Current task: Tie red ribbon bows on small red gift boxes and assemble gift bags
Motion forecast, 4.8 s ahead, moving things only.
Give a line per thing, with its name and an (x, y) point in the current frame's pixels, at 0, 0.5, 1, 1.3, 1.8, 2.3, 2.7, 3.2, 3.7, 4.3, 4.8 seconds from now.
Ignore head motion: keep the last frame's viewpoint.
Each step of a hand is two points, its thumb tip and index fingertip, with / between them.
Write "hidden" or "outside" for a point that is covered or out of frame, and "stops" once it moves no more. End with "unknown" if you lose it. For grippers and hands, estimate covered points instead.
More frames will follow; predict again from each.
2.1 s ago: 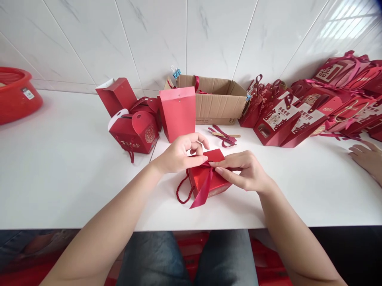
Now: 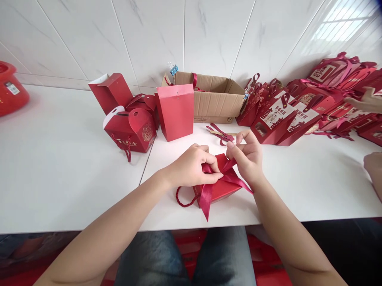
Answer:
red gift box with satin bow and cord handle: (216, 181) (218, 180) (218, 181) (216, 182) (215, 181) (214, 181) (214, 181) (214, 181) (214, 179) (208, 174) (208, 167)
left hand: (223, 177)/(215, 179) (218, 150)/(220, 160) (221, 153)/(215, 158) (221, 153)/(211, 156) (213, 153)/(216, 155) (206, 161)/(215, 149) (203, 163)/(215, 150) (203, 164)/(211, 153) (204, 160)/(214, 156) (207, 145)/(206, 140) (200, 136)/(204, 133)
right hand: (229, 142)/(240, 146) (222, 171)/(222, 171) (220, 176)/(226, 179) (220, 178)/(227, 181) (219, 178)/(221, 177) (218, 176)/(217, 177) (217, 178)/(217, 178) (217, 176)/(217, 177) (230, 150)/(222, 152) (228, 154)/(225, 144) (223, 150)/(221, 139)

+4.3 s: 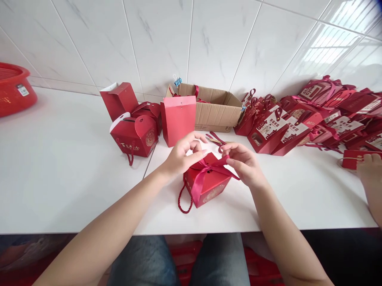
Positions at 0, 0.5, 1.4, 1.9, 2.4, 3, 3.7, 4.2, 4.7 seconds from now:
red gift box with satin bow and cord handle: (207, 179) (208, 173) (207, 163) (214, 145) (217, 144) (210, 147) (204, 150) (202, 152) (208, 146)
left hand: (208, 151)/(207, 147) (202, 143)/(205, 140) (191, 137)/(192, 144) (197, 144)/(194, 147) (200, 152)/(195, 159) (205, 154)/(208, 150) (202, 144)/(194, 150) (191, 140)/(182, 137) (187, 142)/(187, 129)
right hand: (226, 161)/(224, 151) (222, 157)/(220, 147) (213, 177)/(209, 149) (211, 159)/(225, 135) unknown

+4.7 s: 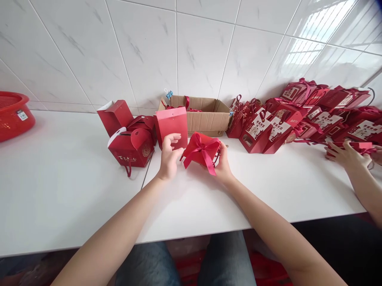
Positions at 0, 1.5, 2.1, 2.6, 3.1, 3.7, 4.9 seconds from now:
red gift box with satin bow and cord handle: (201, 152) (285, 159) stops
dark red ribbon bow: hidden hidden hidden hidden hidden (207, 107) (240, 133)
left hand: (181, 150)/(180, 138) (187, 155)/(184, 147) (188, 159)/(186, 152) (190, 160)/(187, 153) (189, 159)/(187, 152) stops
right hand: (201, 165)/(214, 141) (280, 164)/(329, 155) (212, 104)/(211, 107) (207, 121)/(210, 121) (205, 121)/(211, 122) (214, 108)/(213, 107) (241, 129)/(239, 128)

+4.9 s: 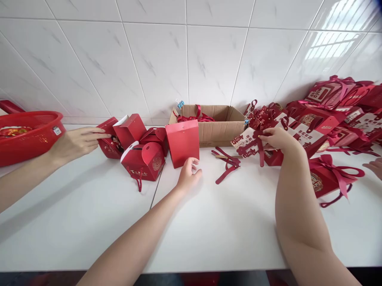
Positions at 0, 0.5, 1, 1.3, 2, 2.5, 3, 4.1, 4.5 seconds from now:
plain red paper gift bag: (183, 143) (183, 143) (183, 143) (183, 143) (183, 143) (183, 143) (183, 143) (190, 145) (194, 161)
white card with red print: hidden hidden hidden (262, 129) (257, 153) (252, 153) (251, 147) (248, 120) (254, 118)
white card with red print: (245, 143) (241, 149) (237, 147) stops
dark red ribbon bow: (260, 145) (257, 145) (265, 135) (272, 128) (221, 175) stops
left hand: (199, 171)/(198, 164) (199, 171)/(199, 164) (199, 170)/(199, 164) (199, 170)/(199, 164) (200, 170)/(199, 165) (200, 170)/(199, 164) (199, 169)/(198, 162) (185, 138)/(171, 129) (185, 153)/(186, 140)

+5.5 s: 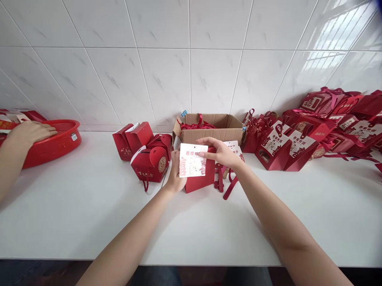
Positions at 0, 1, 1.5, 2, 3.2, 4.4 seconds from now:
dark red ribbon bow: (219, 176) (219, 176) (219, 176) (219, 176) (219, 176) (219, 167)
left hand: (190, 161)/(189, 155) (191, 158)/(189, 156) (191, 159)/(188, 157) (193, 160)/(189, 156) (198, 161)/(191, 157) (192, 159)/(184, 161)
right hand: (200, 155)/(197, 145) (207, 157)/(208, 157) (214, 157)/(213, 153) (201, 155)/(198, 151) (201, 157)/(203, 156) (222, 158)/(220, 157)

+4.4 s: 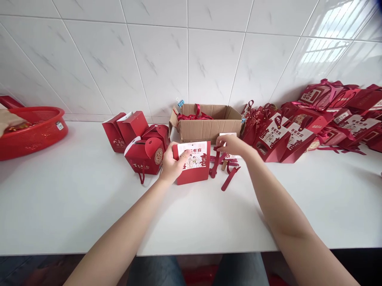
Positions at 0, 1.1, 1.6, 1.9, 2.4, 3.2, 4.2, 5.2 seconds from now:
plain red paper gift bag: (192, 164) (202, 167) (201, 170) (201, 170) (200, 171) (199, 172) (199, 171) (204, 171)
white card with red print: (193, 155) (203, 163) (201, 164) (201, 165) (201, 165) (201, 165) (202, 164) (204, 166)
dark red ribbon bow: (217, 159) (207, 164) (208, 168) (208, 170) (211, 174) (210, 174) (211, 168) (207, 165)
left hand: (190, 150)/(181, 153) (201, 161)/(196, 160) (204, 164)/(199, 155) (203, 166)/(200, 158) (201, 164)/(199, 158) (205, 166)/(199, 158) (198, 161)/(195, 154) (202, 166)/(200, 162)
right hand: (220, 150)/(218, 149) (213, 156)/(211, 158) (215, 161)/(213, 164) (213, 163)/(209, 166) (215, 164)/(210, 170) (215, 165)/(210, 170) (216, 161)/(216, 160) (212, 162)/(213, 162)

